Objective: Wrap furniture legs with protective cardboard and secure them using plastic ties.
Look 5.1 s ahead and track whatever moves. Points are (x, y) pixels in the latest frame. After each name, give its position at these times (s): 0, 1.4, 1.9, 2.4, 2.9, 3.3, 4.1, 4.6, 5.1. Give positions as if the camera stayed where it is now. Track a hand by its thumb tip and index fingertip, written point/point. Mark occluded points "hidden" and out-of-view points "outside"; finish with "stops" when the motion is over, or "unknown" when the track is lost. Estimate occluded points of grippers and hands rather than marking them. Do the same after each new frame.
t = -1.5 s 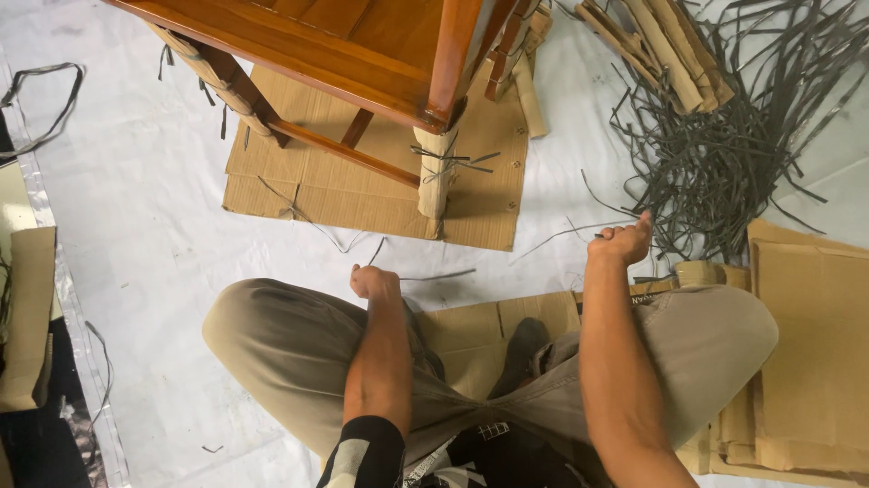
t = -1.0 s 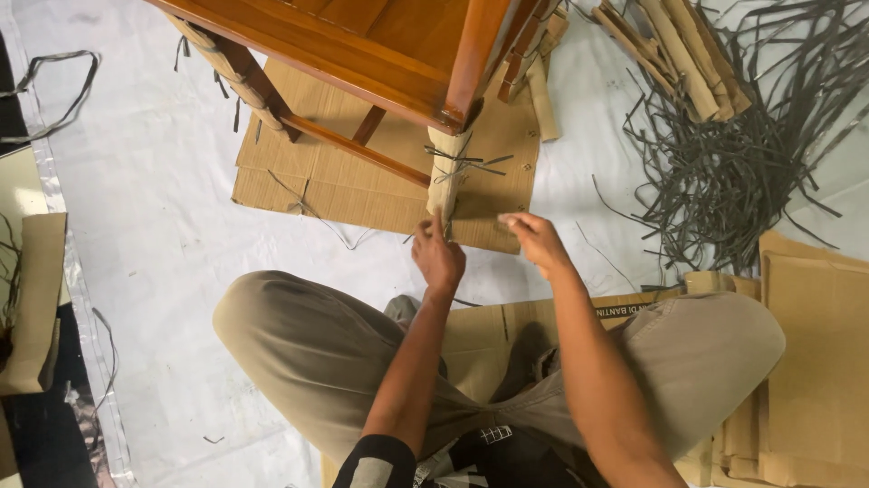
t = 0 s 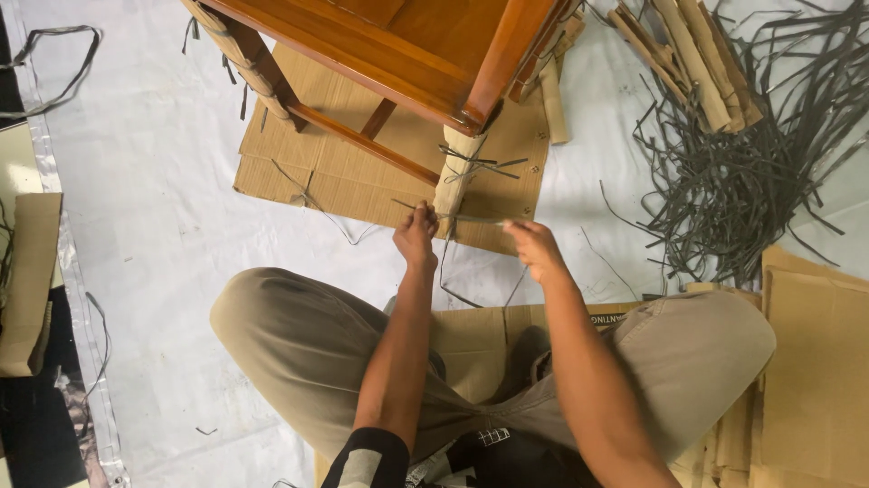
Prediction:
thin dark plastic tie: (468, 220) (454, 205) (456, 224) (451, 232) (451, 221) (452, 221) (450, 215) stops
left hand: (420, 204)/(422, 205) (437, 202)/(440, 206) (453, 212)/(453, 214) (461, 217)/(459, 217) (464, 225)/(460, 224) (449, 234)/(452, 225) (445, 207)/(448, 216) (449, 209)/(452, 211) (451, 227)/(453, 215)
right hand: (505, 222)/(508, 225) (481, 193)/(480, 194) (468, 223)/(465, 223) (458, 242)/(457, 244) (453, 216)/(456, 210) (461, 217)/(457, 213) (458, 219)/(455, 217) (461, 215)/(461, 216) (457, 221)/(452, 218)

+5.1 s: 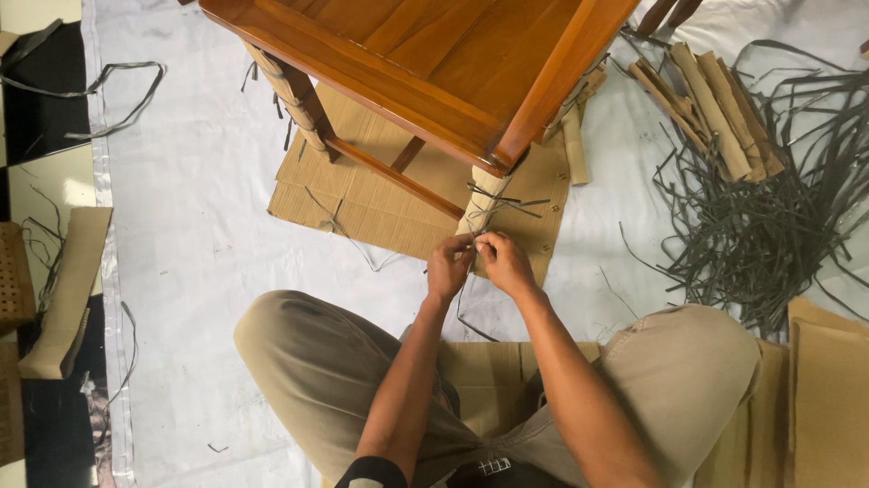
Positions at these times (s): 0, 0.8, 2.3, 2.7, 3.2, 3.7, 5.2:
left hand: (473, 252)/(476, 241) (455, 234)/(454, 238) (482, 253)/(482, 253) (475, 254)/(478, 256) (473, 251)/(477, 250) (473, 230)/(474, 237) (475, 245)/(473, 235)
right hand: (479, 247)/(475, 243) (502, 235)/(502, 233) (484, 239)/(484, 238) stops

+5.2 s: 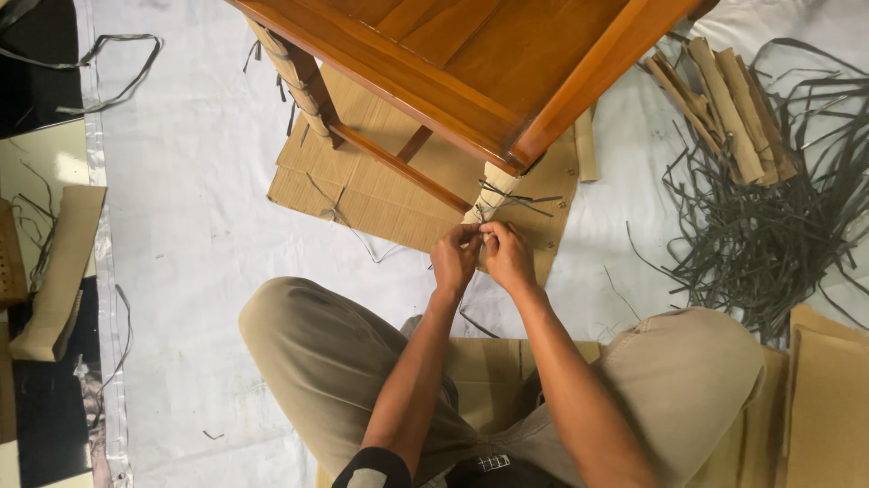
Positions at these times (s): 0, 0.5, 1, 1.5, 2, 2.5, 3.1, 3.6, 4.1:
dark plastic tie: (462, 312) (462, 312) (462, 312) (462, 309) (479, 294) (496, 266) (486, 265) (490, 257) (542, 266)
left hand: (479, 239)/(477, 229) (476, 234)/(475, 234) (478, 237)/(477, 238) (474, 270)/(475, 268) (478, 269)/(482, 263) (475, 253)/(475, 248) (473, 255)/(471, 249) (459, 248)/(456, 241) (431, 227)/(423, 220)
right hand: (487, 238)/(481, 231) (497, 231)/(502, 220) (499, 220)/(516, 218) (535, 209)/(536, 211) (493, 252)/(494, 250) (488, 258)/(491, 265) (482, 265)/(482, 264) (495, 258)/(499, 264) (549, 240)/(555, 251)

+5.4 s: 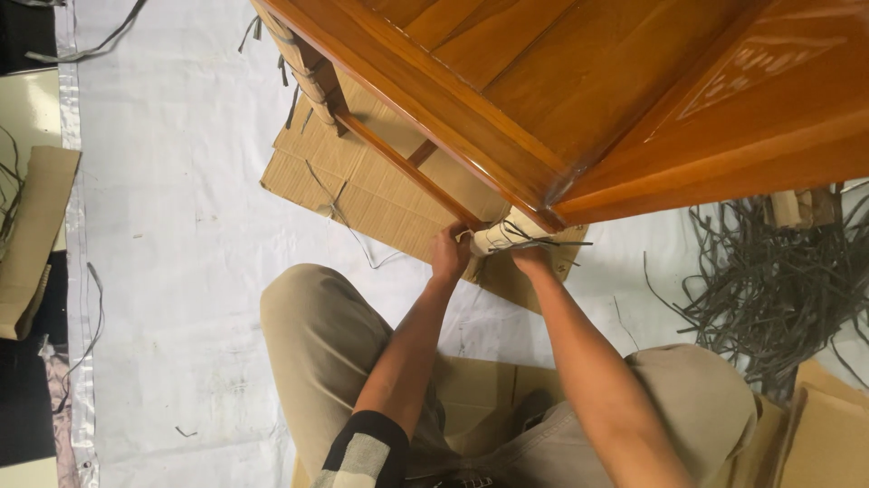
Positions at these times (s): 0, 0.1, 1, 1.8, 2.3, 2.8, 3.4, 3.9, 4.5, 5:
dark plastic tie: (475, 248) (476, 249) (486, 274) (486, 276) (485, 278) (487, 277) (482, 268) (485, 268) (484, 274) (487, 265)
left hand: (468, 234)/(472, 223) (468, 235)/(470, 232) (483, 276)/(480, 276) (489, 285)/(482, 282) (482, 283)/(477, 283) (484, 281)/(485, 277) (481, 269)/(481, 269) (485, 283)/(484, 265) (475, 278)/(476, 278) (466, 262)/(461, 265)
right hand: (515, 243)/(516, 242) (517, 248)/(518, 248) (493, 291)/(491, 288) (495, 277)/(492, 268) (492, 279)/(486, 273) (491, 280)/(485, 275) (490, 274)/(490, 273) (490, 277)/(488, 271) (496, 279)/(497, 270) (512, 268)/(513, 266)

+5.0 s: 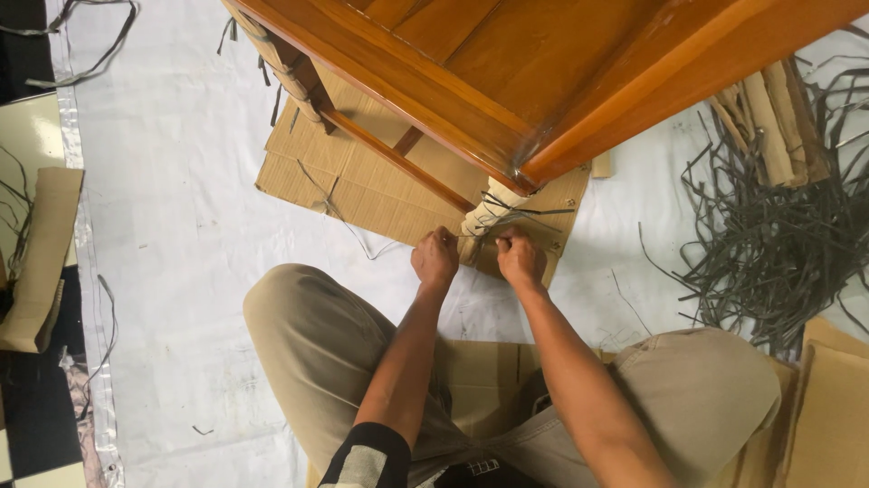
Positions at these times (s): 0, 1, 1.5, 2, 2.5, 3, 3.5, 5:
left hand: (453, 239)/(449, 243) (453, 244)/(460, 241) (478, 255)/(478, 247) (477, 261)/(477, 252) (466, 254)/(470, 246) (471, 235)/(471, 240) (470, 237)/(471, 243) (465, 235)/(463, 235)
right hand: (500, 242)/(501, 241) (505, 239)/(507, 239) (471, 262)/(474, 262) (475, 242)/(477, 241) (481, 246)/(472, 243) (477, 246)/(474, 241) (477, 244)/(481, 240) (483, 234)/(485, 237)

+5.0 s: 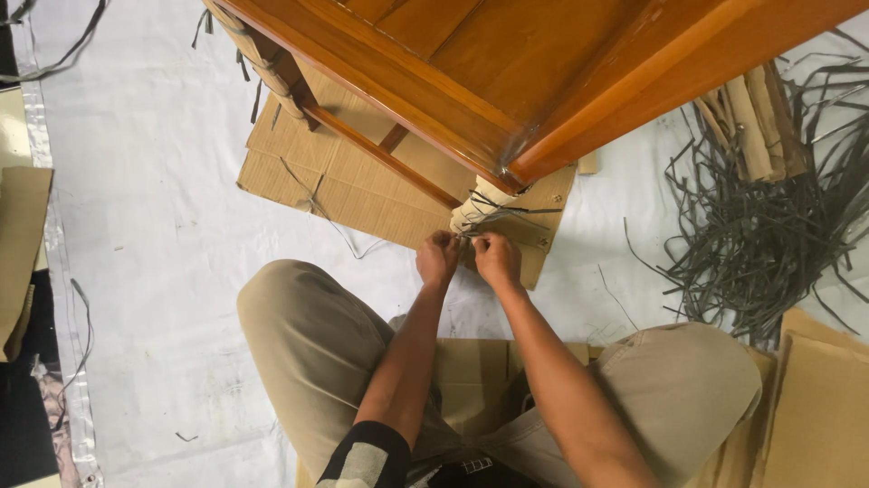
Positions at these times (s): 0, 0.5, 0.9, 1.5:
left hand: (457, 240)/(455, 239) (455, 240)/(454, 243) (456, 240)/(456, 242) (418, 187)/(413, 175)
right hand: (475, 239)/(476, 242) (474, 233)/(475, 237) (477, 232)/(476, 238) (566, 173)/(563, 163)

